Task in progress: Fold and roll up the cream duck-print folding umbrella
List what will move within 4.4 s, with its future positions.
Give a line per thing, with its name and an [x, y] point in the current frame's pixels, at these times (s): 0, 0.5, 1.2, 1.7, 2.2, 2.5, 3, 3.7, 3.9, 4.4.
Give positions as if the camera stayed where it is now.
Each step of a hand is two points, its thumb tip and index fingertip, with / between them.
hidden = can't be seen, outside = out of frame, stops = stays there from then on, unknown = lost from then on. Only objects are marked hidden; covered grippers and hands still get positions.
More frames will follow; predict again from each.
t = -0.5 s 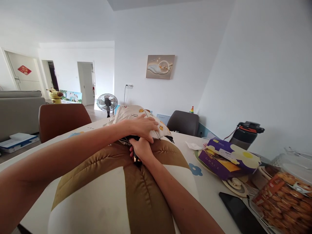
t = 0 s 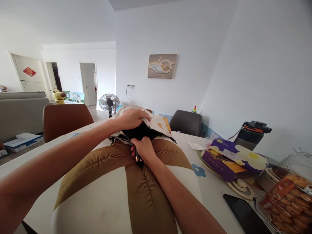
cream duck-print folding umbrella: [149, 127] [142, 126] [139, 126] [134, 119] [140, 123] [141, 123] [141, 123] [144, 124] [142, 124] [140, 124]
left hand: [140, 119]/[150, 122] [133, 128]/[144, 127] [133, 130]/[144, 122] [133, 131]/[146, 123] [115, 118]/[124, 117] [115, 124]/[125, 122] [110, 126]/[118, 120] [134, 106]/[130, 112] [128, 107]/[125, 113] [130, 103]/[130, 105]
right hand: [132, 140]/[132, 145] [131, 140]/[131, 145] [138, 131]/[136, 136] [135, 137]/[135, 143] [138, 138]/[139, 143] [143, 128]/[141, 135] [140, 131]/[140, 139] [139, 135]/[140, 144] stops

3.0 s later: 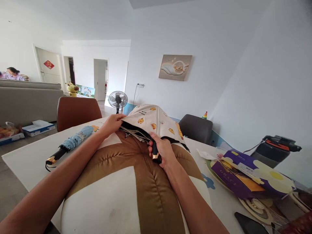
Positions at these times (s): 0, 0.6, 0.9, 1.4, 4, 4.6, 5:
left hand: [121, 123]/[129, 119] [146, 105]/[141, 111] [139, 106]/[135, 112] [142, 103]/[142, 104] [186, 122]/[187, 122] [127, 111]/[134, 107] [140, 117]/[150, 113]
right hand: [151, 132]/[151, 141] [150, 137]/[150, 145] [149, 137]/[150, 146] [149, 137]/[150, 145] [144, 140]/[143, 148] [145, 139]/[147, 146] [146, 138]/[147, 145]

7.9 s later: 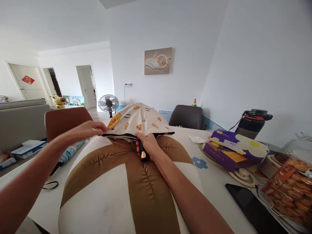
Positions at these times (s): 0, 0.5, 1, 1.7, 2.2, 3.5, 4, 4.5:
cream duck-print folding umbrella: [140, 122] [140, 122] [139, 124] [139, 123] [138, 123] [137, 124] [146, 120] [141, 125]
left hand: [104, 129]/[106, 131] [133, 106]/[132, 106] [130, 113]/[127, 113] [131, 110]/[130, 111] [129, 107]/[126, 108] [119, 110]/[117, 110] [150, 113]/[142, 99] [140, 120]/[139, 115]

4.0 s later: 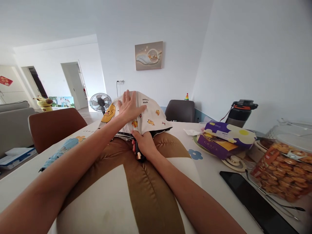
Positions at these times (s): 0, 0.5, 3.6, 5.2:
cream duck-print folding umbrella: [141, 117] [136, 122] [134, 111] [134, 114]
left hand: [145, 109]/[136, 95] [134, 117]/[134, 112] [112, 112]/[110, 104] [118, 107]/[117, 111]
right hand: [132, 131]/[133, 139] [129, 130]/[129, 135] [126, 125]/[132, 129] [133, 125]/[135, 126]

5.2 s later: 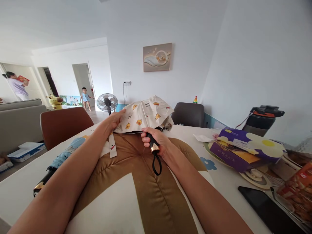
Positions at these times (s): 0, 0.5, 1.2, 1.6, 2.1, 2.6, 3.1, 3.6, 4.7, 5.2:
cream duck-print folding umbrella: [144, 116] [145, 118] [147, 118] [143, 119] [145, 119] [144, 118] [145, 118] [145, 118] [148, 122] [149, 123]
left hand: [127, 109]/[125, 112] [119, 113]/[118, 110] [166, 111]/[168, 111] unknown
right hand: [142, 129]/[145, 130] [142, 131]/[144, 132] [140, 133]/[142, 135] [139, 132]/[142, 135] [142, 129]/[144, 130] [149, 124]/[143, 125] [144, 126]/[143, 131] [143, 128]/[144, 132] [140, 132]/[141, 135] [140, 131]/[141, 135]

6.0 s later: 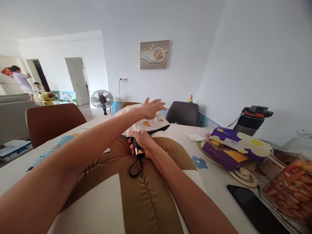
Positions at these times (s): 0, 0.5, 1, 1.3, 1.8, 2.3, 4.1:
cream duck-print folding umbrella: [144, 124] [142, 122] [127, 119] [125, 119] [124, 119] [124, 119] [149, 95]
left hand: [152, 112]/[164, 110] [157, 102]/[158, 106] [106, 107]/[109, 101] [99, 113]/[102, 110] [100, 118]/[102, 117] [114, 105]/[111, 105] [140, 95]/[136, 103]
right hand: [129, 132]/[131, 136] [129, 131]/[131, 137] [126, 133]/[128, 134] [126, 133]/[128, 133] [131, 125]/[130, 131] [129, 129]/[130, 132] [134, 122]/[137, 124]

